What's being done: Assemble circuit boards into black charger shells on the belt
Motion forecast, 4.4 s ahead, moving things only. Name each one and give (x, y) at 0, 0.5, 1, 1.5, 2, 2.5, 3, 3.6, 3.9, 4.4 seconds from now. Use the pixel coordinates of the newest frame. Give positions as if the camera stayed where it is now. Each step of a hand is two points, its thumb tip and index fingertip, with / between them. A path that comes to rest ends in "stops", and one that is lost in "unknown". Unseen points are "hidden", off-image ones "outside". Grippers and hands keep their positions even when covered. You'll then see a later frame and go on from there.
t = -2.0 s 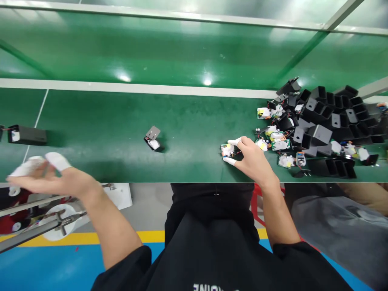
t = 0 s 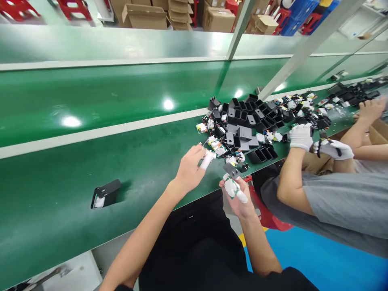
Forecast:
circuit board with black plug cap: (232, 185) (252, 178) (212, 176) (164, 197) (162, 189) (151, 200) (144, 206) (147, 206) (147, 206) (144, 207)
black charger shell: hidden hidden (153, 187) (147, 204) (144, 200) (149, 203) (143, 208) stops
left hand: (207, 157)/(208, 162) (225, 141)/(232, 134) (162, 196)/(156, 179) (158, 208)/(144, 197) (154, 200)/(145, 182) (164, 208)/(146, 189) (161, 209)/(144, 192) (160, 208)/(145, 191) (161, 208)/(147, 191) (162, 210)/(148, 194)
right hand: (234, 191)/(228, 176) (256, 181)/(248, 171) (216, 185)/(208, 168) (166, 214)/(165, 184) (164, 195)/(164, 177) (153, 220)/(154, 187) (146, 226)/(144, 199) (152, 219)/(146, 198) (152, 221)/(145, 200) (149, 217)/(139, 201)

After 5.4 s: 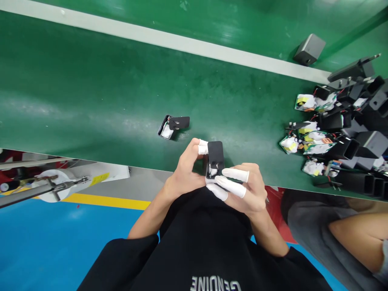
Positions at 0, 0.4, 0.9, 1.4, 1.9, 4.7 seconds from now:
circuit board with black plug cap: (214, 170) (215, 172) (224, 163) (240, 168) (267, 181) outside
black charger shell: (211, 166) (212, 167) (208, 167) (223, 169) (245, 179) (288, 183)
left hand: (226, 181)/(217, 154) (225, 179)/(217, 155) (196, 164)/(219, 153) (212, 166)/(236, 159) (258, 190)/(260, 169) (303, 207)/(283, 145)
right hand: (213, 181)/(216, 184) (211, 182)/(220, 154) (218, 174)/(226, 174) (242, 180)/(249, 184) (257, 200)/(266, 166) outside

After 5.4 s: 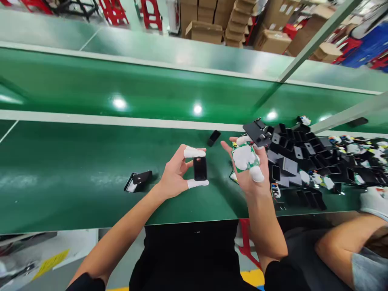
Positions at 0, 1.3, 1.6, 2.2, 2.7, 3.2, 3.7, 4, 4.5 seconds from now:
circuit board with black plug cap: (244, 157) (204, 176) (203, 176) (201, 172) (200, 158) (200, 156) (201, 157) (201, 156) (198, 159)
black charger shell: (200, 168) (196, 174) (197, 174) (201, 171) (201, 167) (206, 159) (207, 158) (208, 157) (204, 161)
left hand: (209, 190)/(204, 157) (208, 194)/(203, 160) (207, 193)/(203, 162) (209, 192)/(199, 162) (206, 183)/(199, 157) (201, 167)/(196, 158) (200, 164)/(199, 154) (201, 163)/(201, 156) (199, 162)/(196, 166)
right hand: (249, 169)/(247, 143) (203, 191)/(209, 168) (201, 190)/(207, 168) (205, 194)/(212, 170) (199, 181)/(202, 159) (212, 156)/(212, 154) (216, 153)/(214, 154) (216, 153)/(215, 154) (211, 157)/(211, 158)

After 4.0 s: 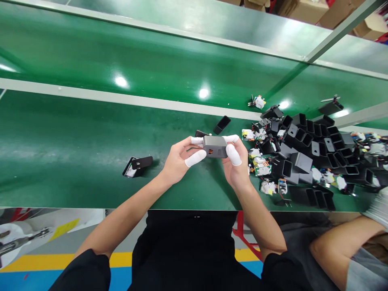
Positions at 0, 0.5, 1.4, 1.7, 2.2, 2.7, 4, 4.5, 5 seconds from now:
circuit board with black plug cap: (208, 145) (203, 147) (206, 151) (204, 152) (204, 155) (203, 149) (202, 153) stops
black charger shell: (215, 146) (210, 150) (213, 157) (211, 157) (209, 160) (208, 155) (202, 158) stops
left hand: (207, 152)/(206, 144) (206, 152)/(201, 155) (207, 159)/(201, 154) (207, 156)/(201, 156) (208, 163)/(198, 160) (205, 164)/(197, 156) unknown
right hand: (226, 143)/(223, 143) (220, 147)/(218, 147) (224, 157)/(222, 161) (217, 158)/(220, 159) (218, 163)/(218, 161) (208, 166)/(214, 157) (199, 168)/(207, 159) (201, 166)/(207, 158) (200, 173)/(210, 160)

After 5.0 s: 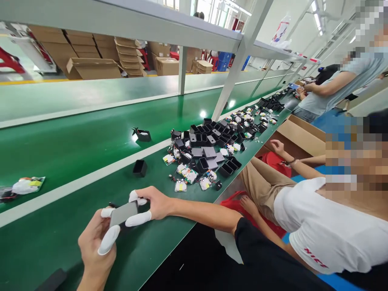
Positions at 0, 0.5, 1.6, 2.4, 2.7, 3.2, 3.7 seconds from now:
circuit board with black plug cap: (119, 212) (125, 198) (95, 268) (107, 255) (109, 244) (125, 227) (128, 241)
black charger shell: (124, 214) (128, 199) (106, 265) (116, 252) (119, 242) (125, 232) (128, 246)
left hand: (125, 219)/(117, 215) (127, 208)/(116, 202) (88, 288)/(81, 271) (96, 267)/(88, 284) (102, 261)/(96, 265) (124, 263)/(120, 269) (129, 262)/(116, 252)
right hand: (123, 233)/(138, 209) (120, 224)/(139, 195) (104, 258)/(132, 244) (110, 236)/(134, 238) (118, 234)/(134, 231) (129, 242)/(128, 221) (131, 262)/(134, 234)

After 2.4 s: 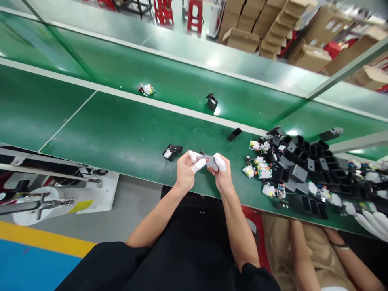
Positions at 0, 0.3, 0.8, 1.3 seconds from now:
black charger shell: (210, 162) (213, 160) (211, 158) (202, 166)
left hand: (208, 159)/(193, 162) (206, 159)/(197, 158) (202, 171)/(197, 171) (201, 173)/(197, 162)
right hand: (215, 152)/(215, 166) (217, 155)/(217, 162) (209, 165)/(215, 154) (198, 175)/(207, 164)

